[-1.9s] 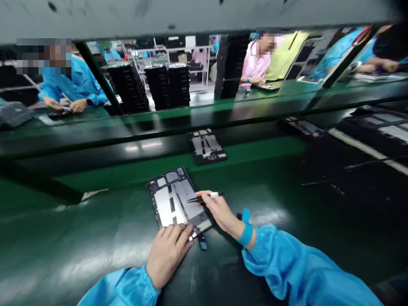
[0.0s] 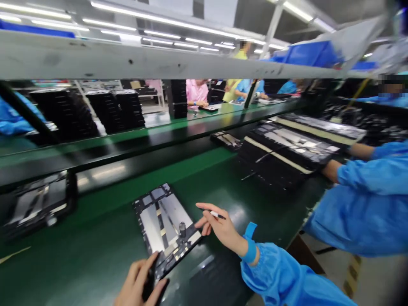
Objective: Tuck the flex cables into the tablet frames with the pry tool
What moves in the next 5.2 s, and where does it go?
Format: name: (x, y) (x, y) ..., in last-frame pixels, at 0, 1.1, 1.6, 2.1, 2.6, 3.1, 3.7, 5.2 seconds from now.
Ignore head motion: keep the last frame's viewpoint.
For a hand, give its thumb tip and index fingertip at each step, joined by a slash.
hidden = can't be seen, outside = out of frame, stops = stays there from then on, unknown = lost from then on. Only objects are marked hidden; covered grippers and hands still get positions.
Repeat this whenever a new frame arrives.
black pry tool with white band: (215, 215) (184, 264) (185, 263) (180, 266) (181, 266) (182, 265) (182, 264) (197, 250)
right hand: (202, 212)/(193, 207) (169, 263)/(165, 266) (170, 266)/(165, 265) (174, 264)/(162, 262) (175, 263)/(163, 262) (176, 264)/(163, 262) (175, 264)/(163, 261) (184, 255)/(185, 260)

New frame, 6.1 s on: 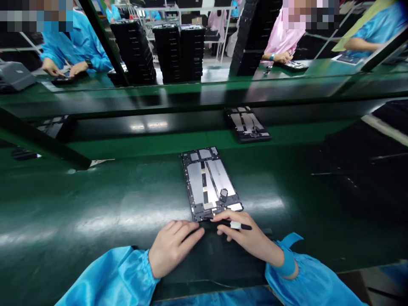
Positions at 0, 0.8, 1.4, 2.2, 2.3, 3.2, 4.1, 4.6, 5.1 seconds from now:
black pry tool with white band: (232, 224) (228, 233) (211, 191) (210, 191) (210, 191) (210, 191) (228, 198) stops
left hand: (195, 240)/(205, 233) (205, 265)/(216, 262) (193, 229)/(200, 224) (193, 229)/(200, 223) (193, 229)/(200, 223) (192, 228)/(202, 221) (193, 226)/(203, 220) stops
right hand: (218, 226)/(214, 224) (217, 236)/(223, 241) (198, 201)/(205, 203) (197, 202)/(204, 205) (198, 201)/(204, 204) (199, 201)/(206, 202) (216, 200)/(221, 203) stops

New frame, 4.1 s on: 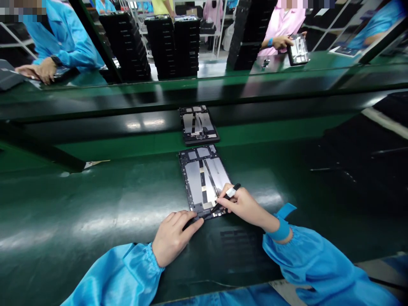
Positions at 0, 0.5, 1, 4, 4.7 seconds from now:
open tablet frame with straight flex cable: (205, 180) (205, 181) (207, 179) (152, 125) (152, 125)
open tablet frame with curved flex cable: (198, 125) (198, 125) (198, 125) (224, 192) (211, 188)
black pry tool with white band: (228, 196) (227, 197) (226, 195) (239, 189) (252, 198)
left hand: (193, 226)/(202, 220) (193, 226)/(203, 219) (193, 226)/(204, 217) (177, 205)/(175, 188) (195, 215)/(195, 201)
right hand: (215, 200)/(220, 202) (215, 199)/(221, 202) (214, 199)/(218, 203) (227, 192)/(225, 176) (238, 203)/(233, 184)

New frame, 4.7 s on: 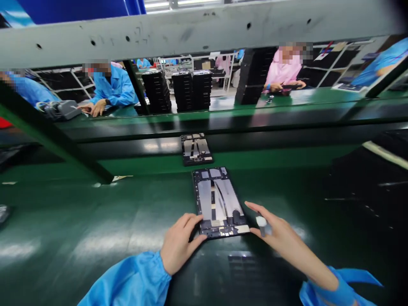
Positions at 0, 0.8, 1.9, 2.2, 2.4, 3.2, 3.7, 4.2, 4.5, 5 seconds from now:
black pry tool with white band: (262, 223) (226, 234) (225, 235) (237, 233) (244, 239) (247, 239) (237, 242) (242, 241) (249, 239) (247, 242)
left hand: (204, 234)/(204, 219) (210, 235)/(209, 237) (201, 241)/(210, 237) (204, 242)/(212, 236) (206, 243)/(212, 236) (201, 242)/(210, 237) (202, 241)/(209, 238) (203, 242)/(212, 235) stops
right hand: (248, 227)/(242, 206) (216, 232)/(209, 226) (215, 230)/(208, 226) (225, 228)/(216, 221) (232, 232)/(221, 223) (234, 236)/(227, 235) (226, 240)/(219, 237) (229, 238)/(223, 237) (235, 233)/(230, 234) (234, 238)/(229, 237)

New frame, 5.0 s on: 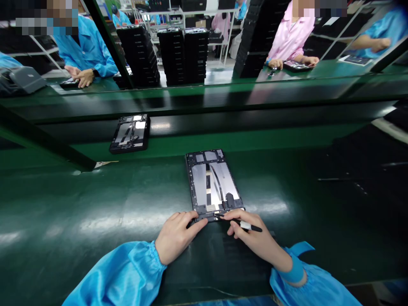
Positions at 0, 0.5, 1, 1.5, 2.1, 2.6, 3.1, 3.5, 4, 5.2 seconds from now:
black pry tool with white band: (242, 224) (232, 229) (243, 229) (235, 234) (228, 235) (225, 195) (214, 194) (214, 194) (213, 194) (230, 198)
left hand: (197, 225)/(206, 220) (195, 227)/(203, 223) (200, 246)/(208, 241) (206, 265)/(217, 261) (208, 265)/(218, 263) (198, 234)/(205, 230) (196, 227)/(202, 223) (196, 227)/(201, 223) (196, 227)/(201, 223) (195, 228)/(205, 222)
right hand: (229, 221)/(223, 220) (222, 227)/(215, 225) (225, 232)/(222, 229) (222, 240)/(225, 242) (217, 242)/(221, 244) (210, 203)/(219, 204) (201, 202)/(208, 204) (202, 204)/(209, 205) (202, 204)/(209, 205) (217, 202)/(223, 205)

